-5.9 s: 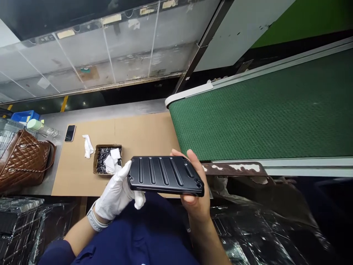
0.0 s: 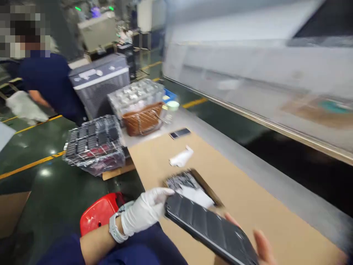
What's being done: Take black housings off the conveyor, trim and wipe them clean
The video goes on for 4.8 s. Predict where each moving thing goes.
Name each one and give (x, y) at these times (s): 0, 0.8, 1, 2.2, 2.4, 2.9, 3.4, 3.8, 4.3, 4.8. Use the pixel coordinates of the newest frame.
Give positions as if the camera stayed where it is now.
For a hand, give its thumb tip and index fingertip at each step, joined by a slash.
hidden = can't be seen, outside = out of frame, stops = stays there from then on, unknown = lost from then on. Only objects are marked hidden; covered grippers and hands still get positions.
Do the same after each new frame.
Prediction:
black ribbed plastic housing: (210, 229) outside outside outside outside outside outside outside hidden outside
left hand: (171, 205)/(175, 194) outside outside outside outside outside outside outside unknown

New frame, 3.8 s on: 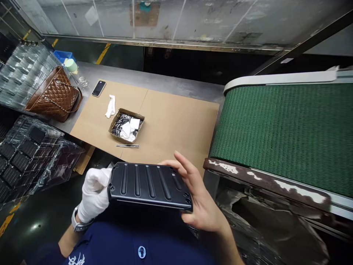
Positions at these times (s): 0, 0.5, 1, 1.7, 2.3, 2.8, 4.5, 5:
black ribbed plastic housing: (149, 185) (154, 202) (152, 197) (151, 192) (151, 190) (149, 184) (163, 175) (157, 173)
right hand: (187, 223)/(174, 154) (200, 258)/(189, 163) (196, 250)/(185, 160) (190, 233)/(180, 155) (187, 225)/(178, 153) (170, 214)/(188, 157) (195, 152)/(161, 129) (187, 153)/(157, 135)

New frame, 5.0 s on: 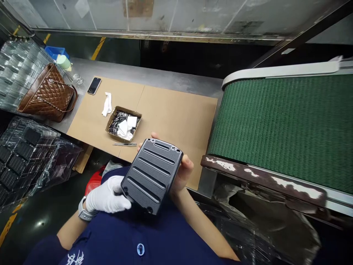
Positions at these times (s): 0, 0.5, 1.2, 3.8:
black ribbed plastic housing: (152, 175) (146, 164) (157, 169) (100, 125)
left hand: (130, 194)/(143, 189) (149, 195)/(130, 142) (140, 200)/(135, 162) (97, 115)/(112, 120)
right hand: (182, 154)/(152, 134) (170, 153)/(150, 134) (182, 152)/(154, 133) (90, 141)/(125, 124)

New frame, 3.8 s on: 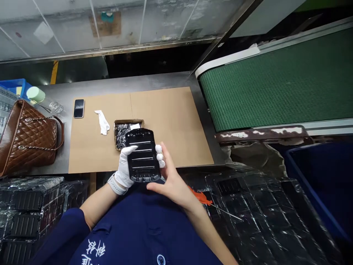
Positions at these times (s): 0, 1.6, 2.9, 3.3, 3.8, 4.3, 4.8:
black ribbed plastic housing: (143, 155) (222, 137) (127, 170) (147, 168) (150, 163) (150, 161) (156, 161)
slim metal trimming knife: hidden hidden (152, 143) (170, 163) (174, 157) (176, 155) (197, 156)
left hand: (134, 145)/(153, 144) (224, 127)/(226, 121) (96, 157)/(107, 146) (115, 159)/(126, 139) (121, 151)/(132, 134) (122, 147)/(136, 133) (124, 148)/(136, 133)

